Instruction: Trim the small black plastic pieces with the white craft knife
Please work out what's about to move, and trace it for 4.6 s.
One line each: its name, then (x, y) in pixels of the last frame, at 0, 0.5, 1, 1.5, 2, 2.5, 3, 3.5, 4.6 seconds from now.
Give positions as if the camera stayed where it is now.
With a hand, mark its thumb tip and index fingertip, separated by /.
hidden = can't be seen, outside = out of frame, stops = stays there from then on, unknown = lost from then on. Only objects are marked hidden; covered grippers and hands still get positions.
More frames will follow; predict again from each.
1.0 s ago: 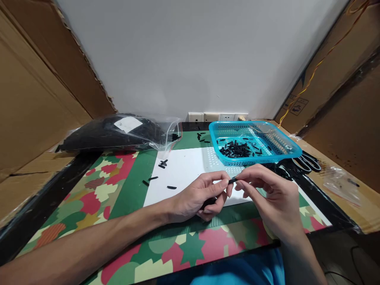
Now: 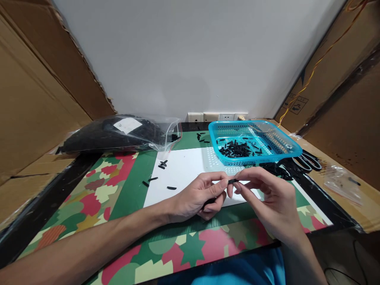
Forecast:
right hand: (238, 184)/(235, 183) (239, 189)/(233, 186) (242, 192)/(233, 196) (242, 193)/(237, 200) (239, 190)/(234, 187) (236, 185)/(236, 195) (238, 177)/(233, 196) (231, 182)/(232, 209) (234, 182)/(234, 199)

